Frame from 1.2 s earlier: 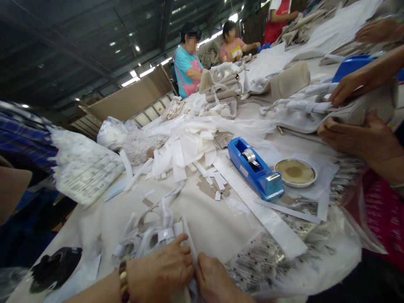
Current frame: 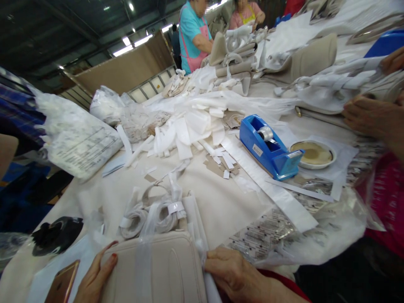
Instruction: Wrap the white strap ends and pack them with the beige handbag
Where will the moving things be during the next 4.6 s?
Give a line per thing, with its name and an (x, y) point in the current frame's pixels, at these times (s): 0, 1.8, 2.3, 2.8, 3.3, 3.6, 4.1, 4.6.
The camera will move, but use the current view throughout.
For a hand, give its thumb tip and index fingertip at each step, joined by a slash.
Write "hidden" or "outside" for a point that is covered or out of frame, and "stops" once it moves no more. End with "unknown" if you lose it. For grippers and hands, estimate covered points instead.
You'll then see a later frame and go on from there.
beige handbag with white-wrapped straps: (155, 268) (143, 268) (149, 263) (150, 262) (147, 264) stops
thin white wrapping strip: (208, 282) (174, 278) (198, 270) (196, 269) (195, 268) (199, 272) (201, 269) (188, 268)
right hand: (210, 269)/(207, 288) (209, 273)/(202, 285) (205, 275)/(199, 279) unknown

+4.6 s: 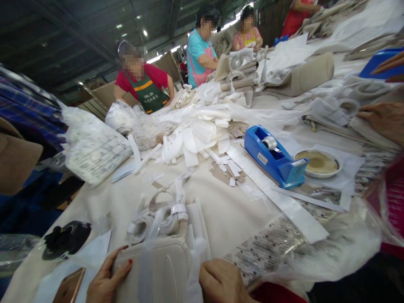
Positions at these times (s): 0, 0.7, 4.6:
left hand: (126, 257)/(124, 248) (127, 257)/(122, 250) (138, 152)/(142, 152)
right hand: (203, 275)/(196, 280) (205, 260)/(193, 267) unknown

